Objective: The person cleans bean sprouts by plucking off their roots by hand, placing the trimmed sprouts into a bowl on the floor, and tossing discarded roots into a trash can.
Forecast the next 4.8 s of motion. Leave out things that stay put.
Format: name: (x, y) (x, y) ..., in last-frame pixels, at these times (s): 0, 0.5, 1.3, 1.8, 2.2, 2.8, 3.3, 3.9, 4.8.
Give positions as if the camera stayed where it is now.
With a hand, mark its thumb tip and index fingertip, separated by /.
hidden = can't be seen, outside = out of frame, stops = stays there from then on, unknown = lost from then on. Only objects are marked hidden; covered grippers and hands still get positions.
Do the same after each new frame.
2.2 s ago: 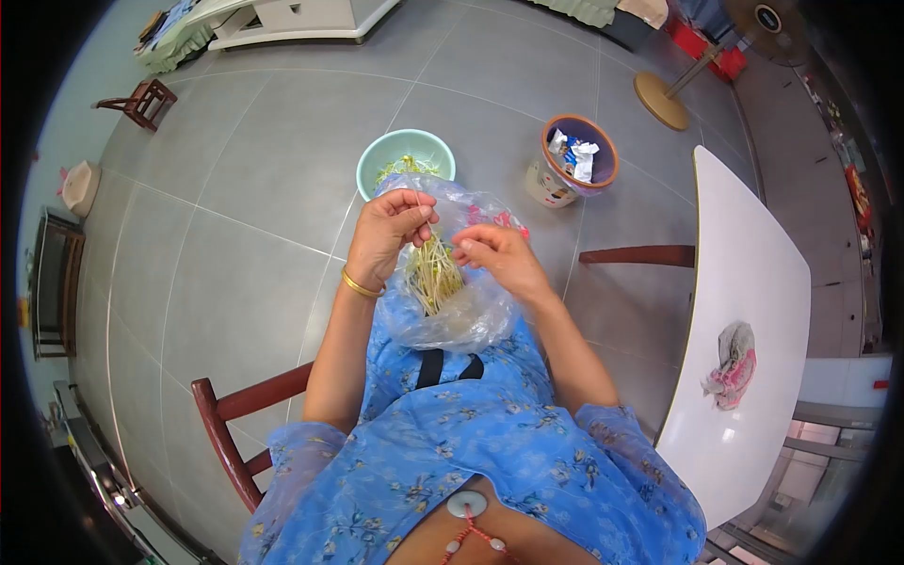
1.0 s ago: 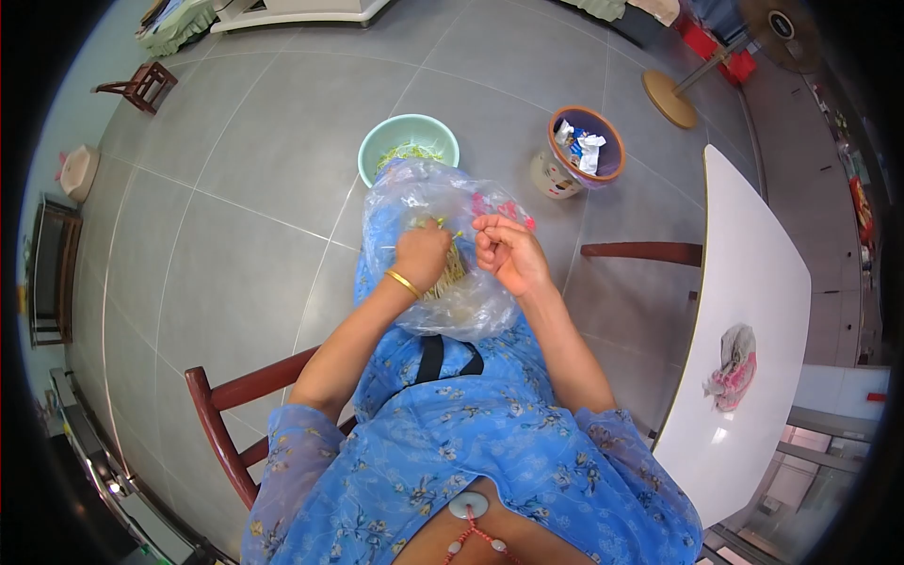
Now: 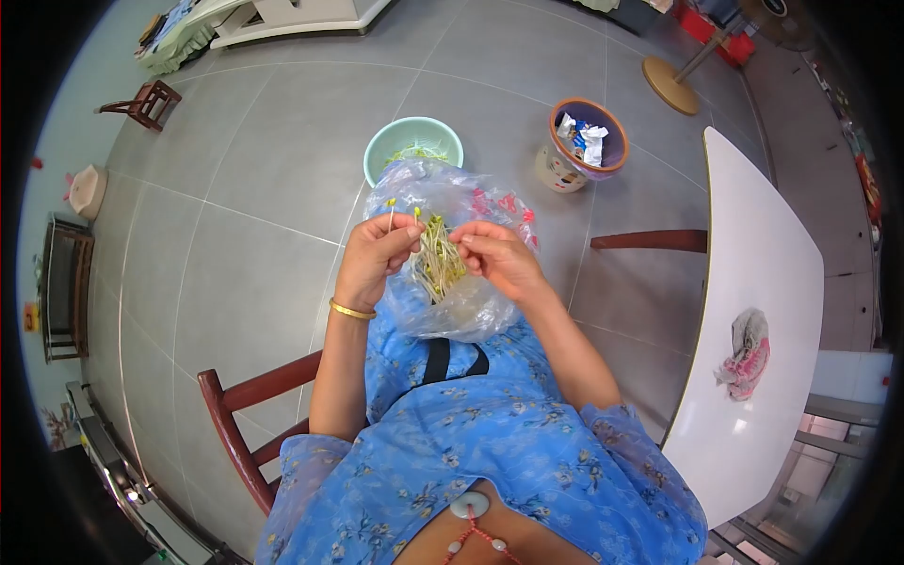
small bunch of bean sprouts: (405, 220) (388, 215) (366, 216) (426, 219) (420, 212) (378, 197) (376, 204) (431, 228) (374, 204)
left hand: (416, 229)/(419, 232) (388, 211)/(395, 215) (370, 212)/(385, 215) (432, 230)/(427, 228) (428, 221)/(421, 219) (398, 199)/(397, 203) (384, 197)/(393, 198) (429, 240)/(422, 238) (395, 212)/(389, 211)
right hand: (466, 235)/(453, 238) (425, 266)/(419, 276) (446, 251)/(446, 256) (469, 248)/(462, 243) (488, 242)/(477, 237) (446, 268)/(438, 278) (485, 240)/(477, 241) (477, 246)/(472, 250) (457, 253)/(456, 257)

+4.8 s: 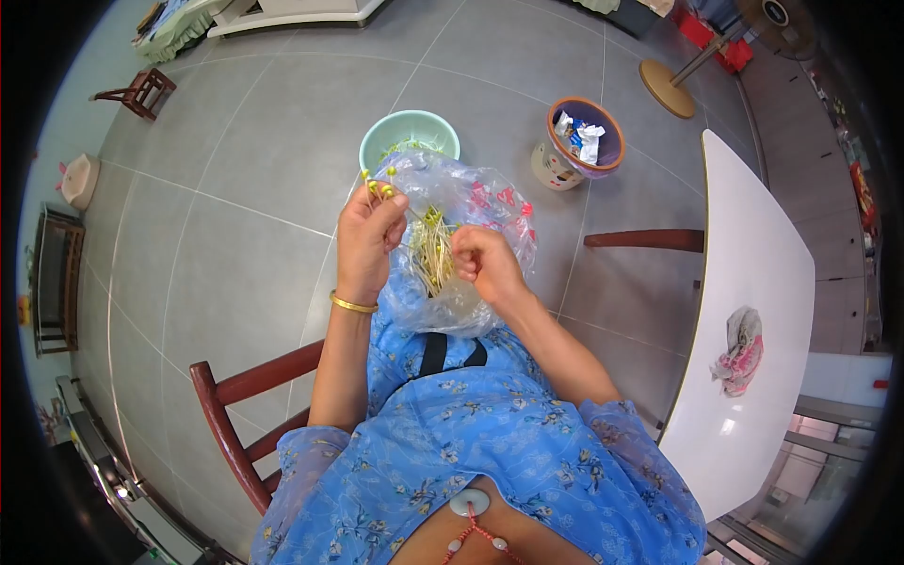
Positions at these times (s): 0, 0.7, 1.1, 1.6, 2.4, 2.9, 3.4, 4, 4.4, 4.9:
small bunch of bean sprouts: (380, 191) (447, 218) (431, 220) (392, 187) (372, 188) (372, 155) (449, 217) (403, 170) (369, 168) (377, 185)
left hand: (401, 199)/(395, 198) (441, 227)/(435, 225) (434, 230)/(426, 230) (414, 188)/(413, 192) (393, 184)/(395, 184) (377, 155)/(388, 158) (432, 226)/(435, 226) (423, 176)/(421, 181) (389, 170)/(394, 177) (399, 183)/(409, 192)
right hand: (460, 244)/(459, 248) (480, 219)/(471, 226) (470, 215)/(460, 216) (434, 259)/(428, 264) (469, 235)/(466, 246) (621, 91)/(627, 85) (541, 159)/(535, 159) (438, 212)/(421, 215) (460, 244)/(446, 256) (500, 225)/(487, 227)

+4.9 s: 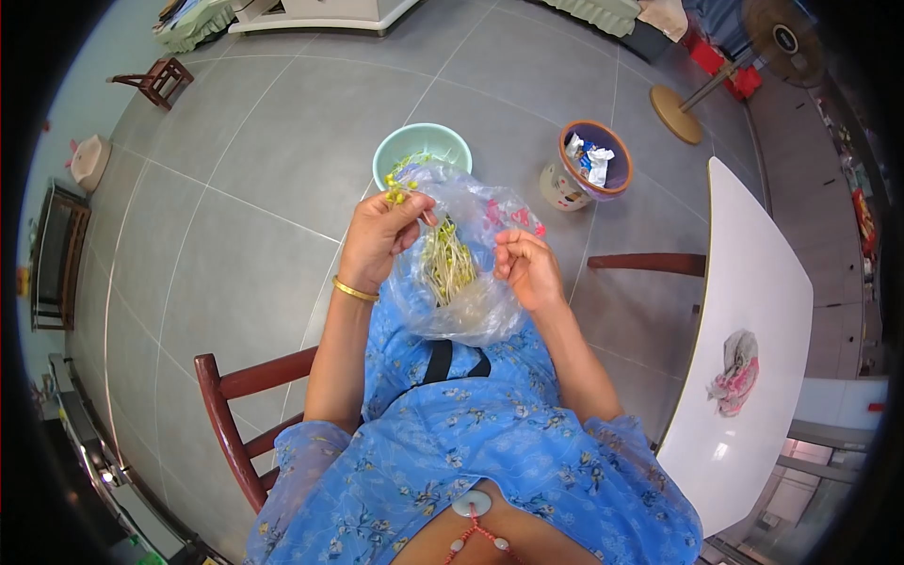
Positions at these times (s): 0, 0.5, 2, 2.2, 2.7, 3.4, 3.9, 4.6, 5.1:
small bunch of bean sprouts: (400, 195) (439, 214) (426, 168) (380, 105) hidden hidden hidden hidden hidden
small bunch of bean sprouts: hidden hidden hidden hidden hidden hidden (468, 214) (412, 202) (441, 223)
left hand: (422, 195)/(431, 203) (460, 219)/(465, 219) (441, 176)/(443, 183) (395, 111)/(400, 115) (419, 135)/(403, 121) (421, 182)/(425, 172) (465, 230)/(469, 222) (422, 198)/(426, 198) (441, 225)/(443, 225)
right hand: (512, 241)/(500, 242) (468, 242)/(463, 245) (557, 156)/(551, 158) (613, 110)/(616, 103) (578, 146)/(577, 146) (468, 250)/(474, 252) (490, 243)/(489, 243) (456, 266)/(449, 271) (472, 290)/(466, 291)

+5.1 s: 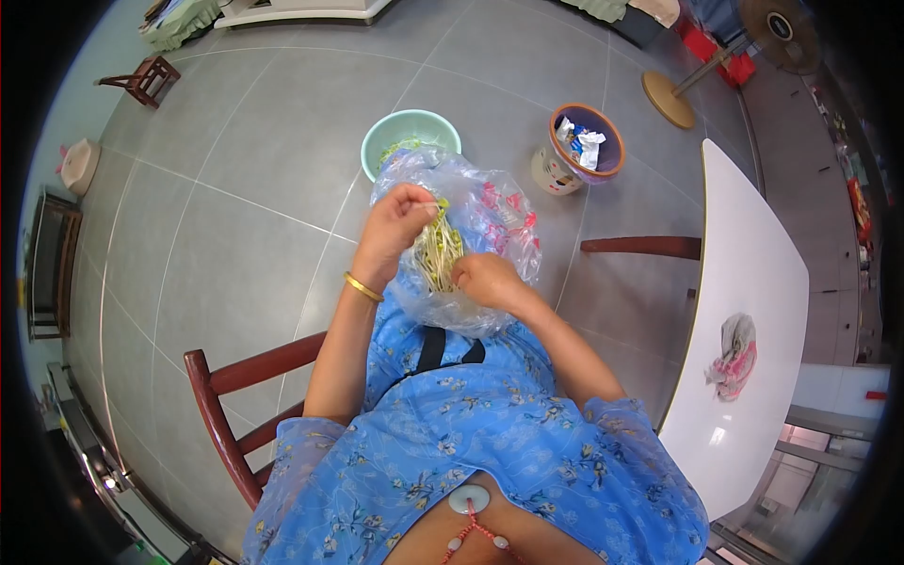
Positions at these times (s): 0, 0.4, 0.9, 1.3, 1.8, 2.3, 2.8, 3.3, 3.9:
small bunch of bean sprouts: (429, 206) (423, 224) (416, 243) (417, 238) (456, 235) (444, 204) (400, 174) (406, 197) (425, 217)
left hand: (429, 209)/(431, 208) (442, 263)/(445, 262) (422, 252)/(424, 246) (422, 241)/(425, 235) (466, 231)/(473, 230) (454, 203)/(464, 204) (409, 179)/(421, 176) (414, 197)/(423, 202) (439, 227)/(443, 225)
right hand: (463, 275)/(457, 276) (474, 304)/(469, 306) (478, 280)/(471, 277) (472, 261)/(473, 265) (462, 250)/(456, 262) (510, 202)/(500, 206) (608, 118)/(609, 110) (446, 240)/(458, 238) (496, 246)/(497, 250)

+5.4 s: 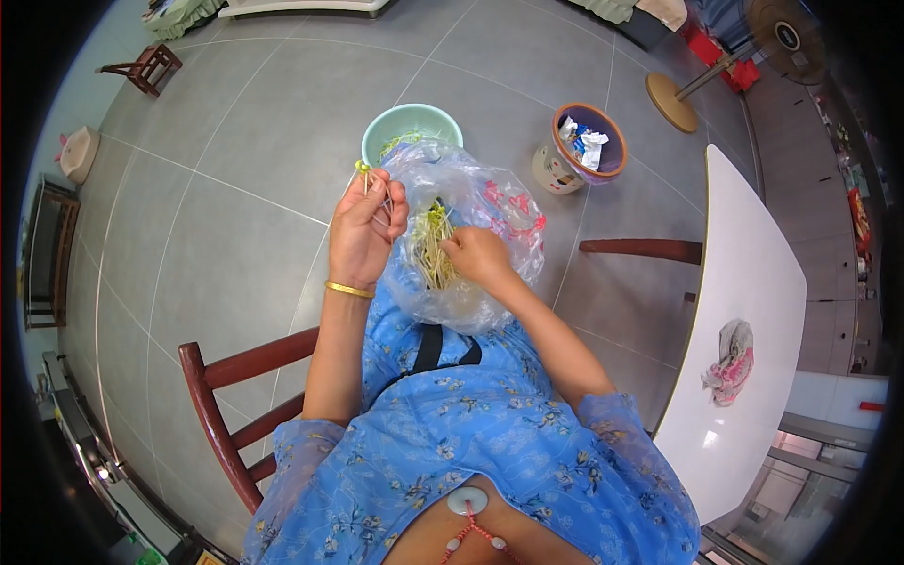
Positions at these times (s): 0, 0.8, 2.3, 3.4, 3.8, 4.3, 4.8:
small bunch of bean sprouts: (367, 182) (405, 212) (423, 211) (382, 192) (477, 221) (434, 196) (376, 175)
left hand: (378, 177)/(386, 175) (432, 220)/(433, 219) (438, 219)/(437, 224) (389, 180)/(394, 188) (477, 241)/(461, 241) (462, 209)/(456, 216) (402, 175)/(405, 186)
right hand: (450, 244)/(458, 249) (488, 255)/(494, 260) (445, 255)/(440, 253) (511, 245)/(500, 248) (527, 231)/(510, 246) (463, 236)/(450, 236) (475, 253)/(463, 258)

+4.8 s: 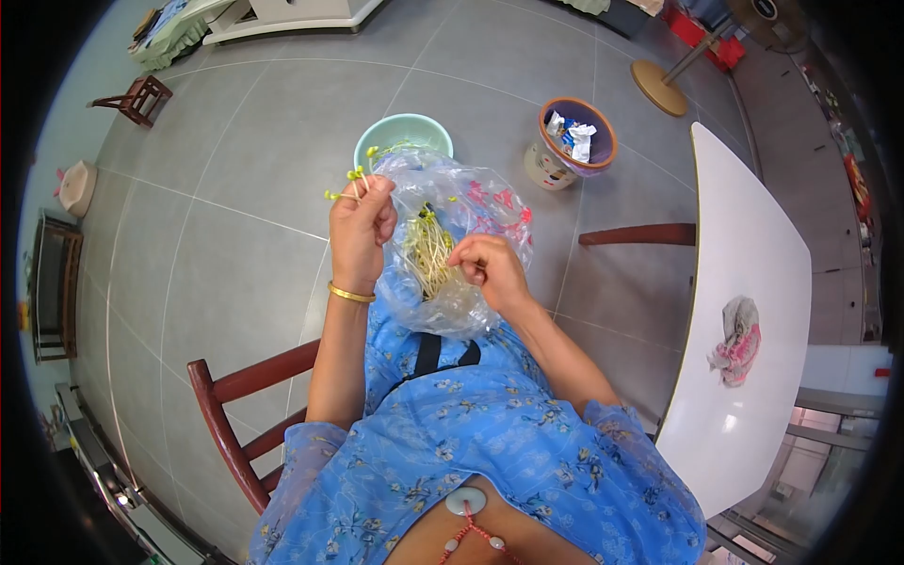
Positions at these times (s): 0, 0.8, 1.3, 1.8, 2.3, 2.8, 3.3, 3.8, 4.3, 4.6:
small bunch of bean sprouts: (357, 185) (379, 201) (386, 208) (352, 198) (341, 183) (337, 188) (346, 202) (360, 205) (395, 212) (361, 212)
left hand: (382, 183)/(387, 193) (401, 200)/(409, 205) (413, 212)/(416, 212) (389, 200)/(388, 202) (362, 178)/(368, 177) (348, 180)/(356, 175) (363, 196)/(374, 197) (381, 200)/(392, 201) (425, 227)/(424, 215) (386, 220)/(387, 220)
right hand: (462, 253)/(452, 258) (459, 245)/(457, 254) (449, 236)/(448, 245) (423, 255)/(423, 263) (500, 194)/(491, 202) (599, 102)/(600, 98) (430, 237)/(434, 234) (431, 240)/(440, 242) (429, 235)/(432, 233) (393, 229)/(387, 224)

